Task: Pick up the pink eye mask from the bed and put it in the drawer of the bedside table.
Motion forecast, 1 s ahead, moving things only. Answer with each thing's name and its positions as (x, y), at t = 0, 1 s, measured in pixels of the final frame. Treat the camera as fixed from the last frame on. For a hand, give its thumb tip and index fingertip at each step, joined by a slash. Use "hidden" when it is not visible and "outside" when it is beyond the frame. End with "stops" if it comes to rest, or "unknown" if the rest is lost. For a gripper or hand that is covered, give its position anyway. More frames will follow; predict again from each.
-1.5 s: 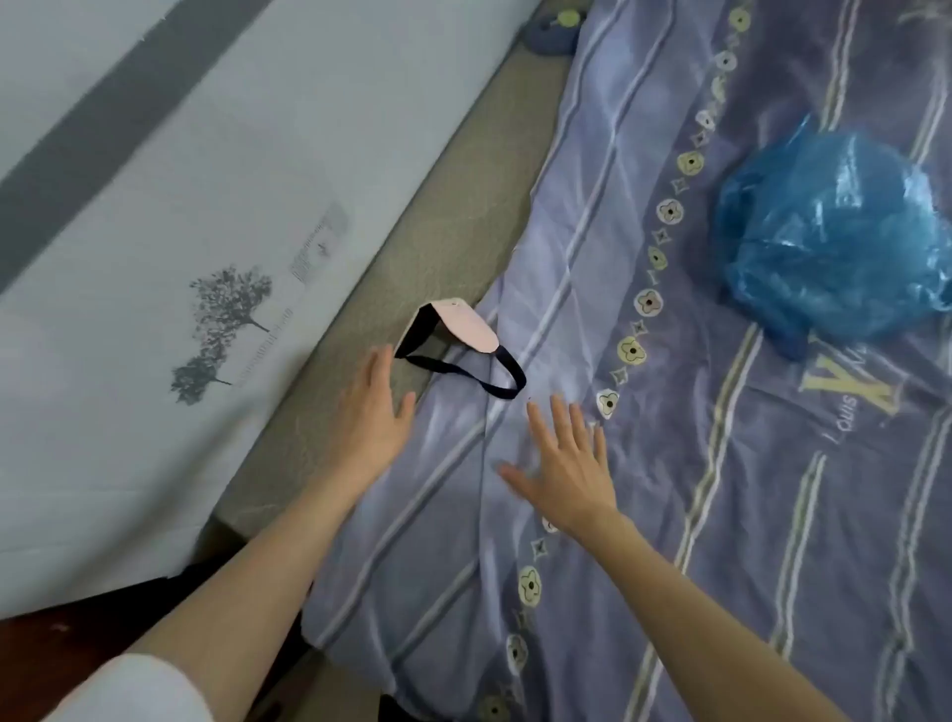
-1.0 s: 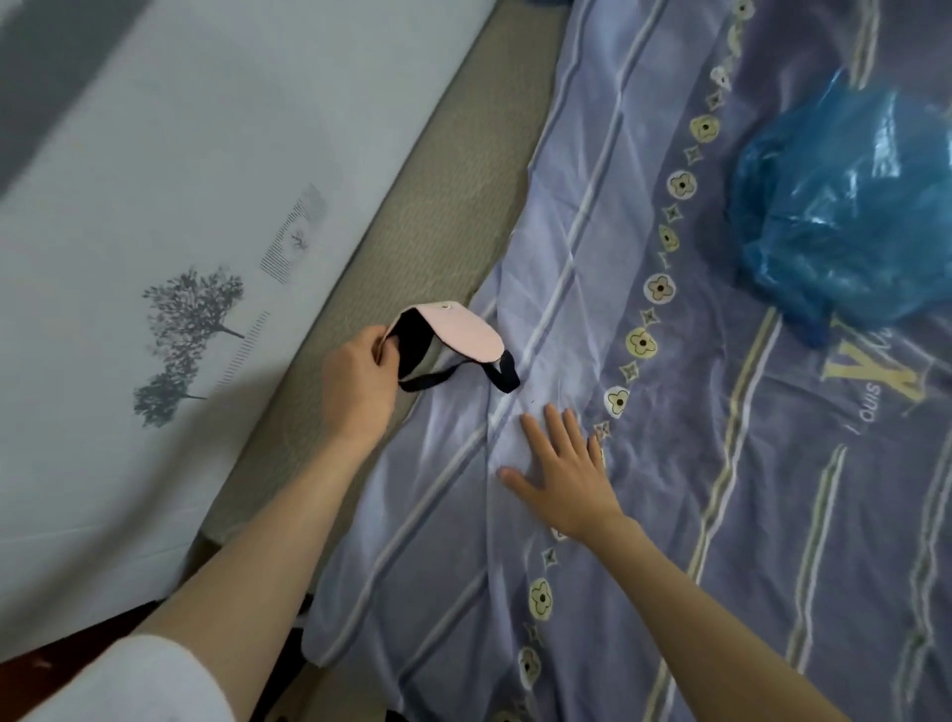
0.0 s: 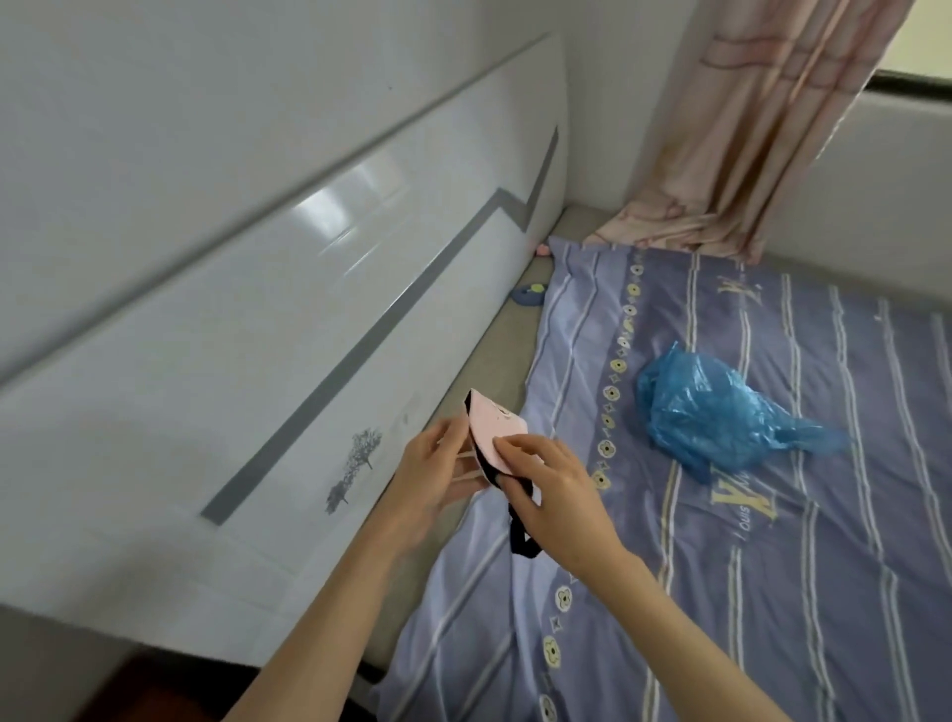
pink eye mask: (495, 436) (439, 509)
left hand: (469, 418)/(486, 425) (400, 573)/(384, 557)
right hand: (500, 474)/(494, 443) (464, 511)/(462, 504)

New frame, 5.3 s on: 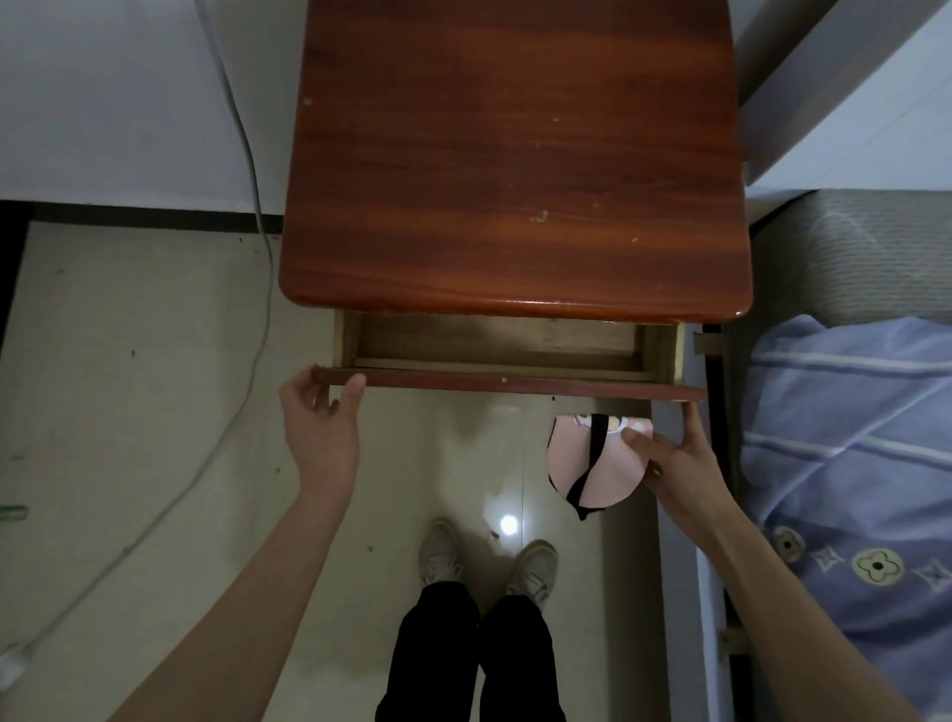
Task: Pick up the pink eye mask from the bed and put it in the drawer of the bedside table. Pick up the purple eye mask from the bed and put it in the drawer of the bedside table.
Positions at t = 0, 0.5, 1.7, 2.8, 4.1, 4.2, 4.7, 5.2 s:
pink eye mask: (597, 460) (468, 374) (417, 338) stops
wooden bedside table drawer: (509, 365) (507, 373) (506, 384) stops
left hand: (362, 378)/(325, 365) (362, 392)/(332, 378) (354, 421)/(314, 363) unknown
right hand: (624, 435)/(666, 386) (510, 387)/(504, 374) (516, 445)/(533, 398) unknown

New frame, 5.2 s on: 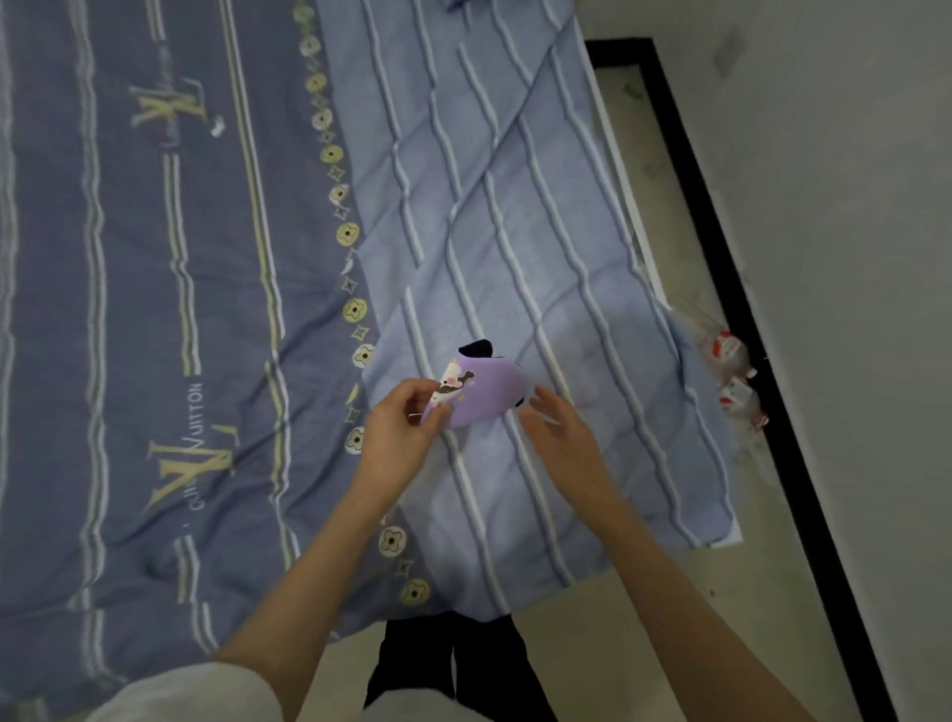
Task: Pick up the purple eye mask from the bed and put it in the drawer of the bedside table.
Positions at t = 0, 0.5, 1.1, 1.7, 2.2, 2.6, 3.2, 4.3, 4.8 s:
purple eye mask: (479, 390) (380, 359) hidden hidden hidden hidden hidden hidden outside
left hand: (445, 404)/(446, 392) (412, 436)/(414, 370) unknown
right hand: (519, 409)/(531, 386) (403, 344)/(374, 373) outside unknown

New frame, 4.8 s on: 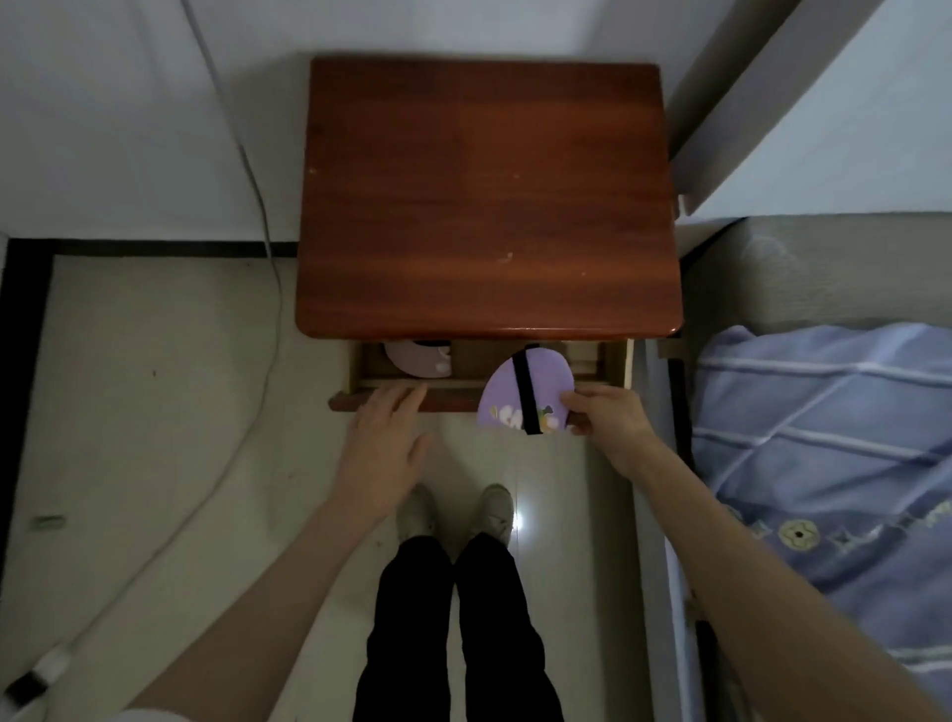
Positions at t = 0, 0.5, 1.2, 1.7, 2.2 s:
purple eye mask: (527, 392) (517, 360) (515, 352) (515, 352) hidden
wooden bedside table drawer: (491, 381) (491, 381) (487, 386) (489, 358) (486, 342)
left hand: (423, 433)/(417, 387) (410, 439)/(422, 399) (416, 410)/(412, 394) (413, 369)/(424, 310) (420, 342)/(431, 286)
right hand: (561, 396)/(557, 398) (559, 355)/(563, 360) (544, 415)/(553, 386) (549, 371)/(557, 313) (569, 351)/(557, 296)

